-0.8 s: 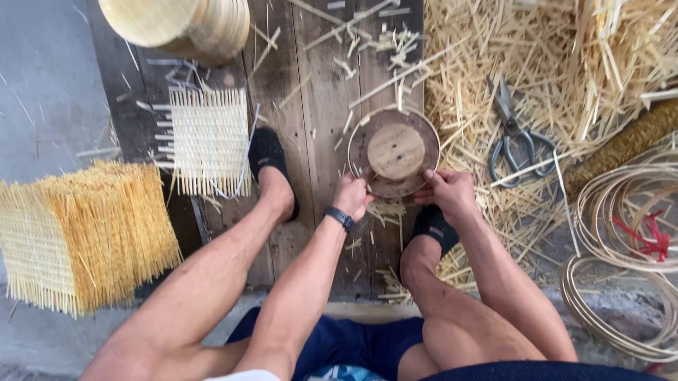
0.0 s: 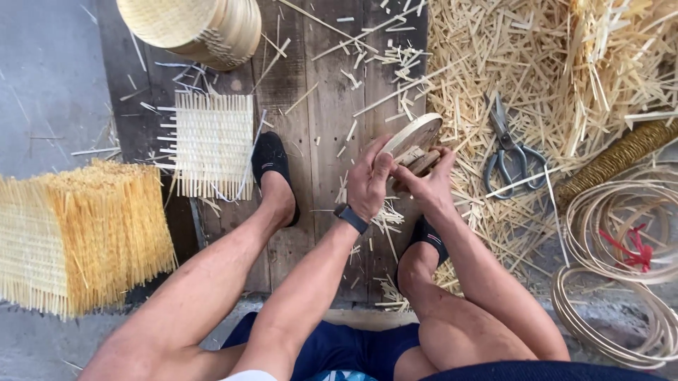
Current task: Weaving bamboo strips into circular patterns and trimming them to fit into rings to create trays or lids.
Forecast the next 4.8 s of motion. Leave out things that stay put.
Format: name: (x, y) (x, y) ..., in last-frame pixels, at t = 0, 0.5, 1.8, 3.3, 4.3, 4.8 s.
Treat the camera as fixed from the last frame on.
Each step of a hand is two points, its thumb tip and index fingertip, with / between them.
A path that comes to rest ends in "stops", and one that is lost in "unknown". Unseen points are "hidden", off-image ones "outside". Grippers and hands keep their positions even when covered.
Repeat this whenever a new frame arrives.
round wooden mold: (416, 157) (480, 152) (495, 168) (373, 154) (353, 184) (353, 184)
round woven bamboo tray: (408, 141) (375, 140) (353, 78) outside stops
square woven bamboo mat: (213, 144) (213, 144) (213, 144) (213, 144) (267, 105) (380, 95)
thin white tie strip: (254, 146) (254, 146) (254, 146) (254, 146) (373, 77) (489, 30)
left hand: (384, 156)/(388, 133) (338, 114)/(348, 136) (347, 126)/(357, 111) (349, 136)/(348, 124) (217, 65)/(215, 69) (327, 98)/(333, 88)
right hand: (395, 166)/(433, 148) (492, 163)/(485, 146) (473, 182)/(524, 148) (421, 159)/(409, 155) (394, 152)/(418, 119) (469, 110)/(462, 118)

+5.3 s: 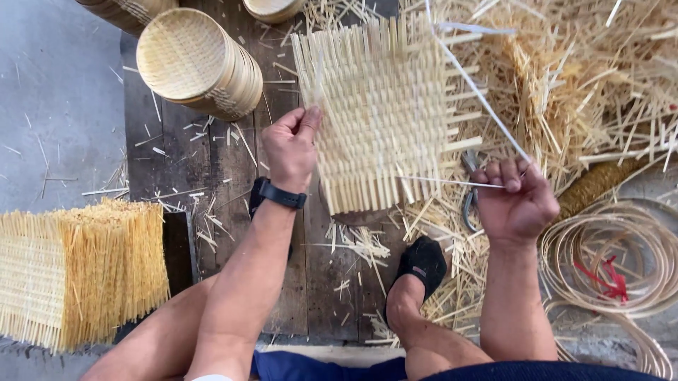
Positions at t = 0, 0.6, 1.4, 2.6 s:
square woven bamboo mat: (376, 114) (393, 187) (347, 134) (382, 192)
thin white tie strip: (485, 106) hidden hidden (510, 135)
left hand: (313, 110)/(316, 110) (366, 174)/(362, 167) (331, 189)/(330, 179) (363, 219)/(342, 216)
right hand: (526, 164)/(517, 171) (622, 143)/(596, 145) unknown

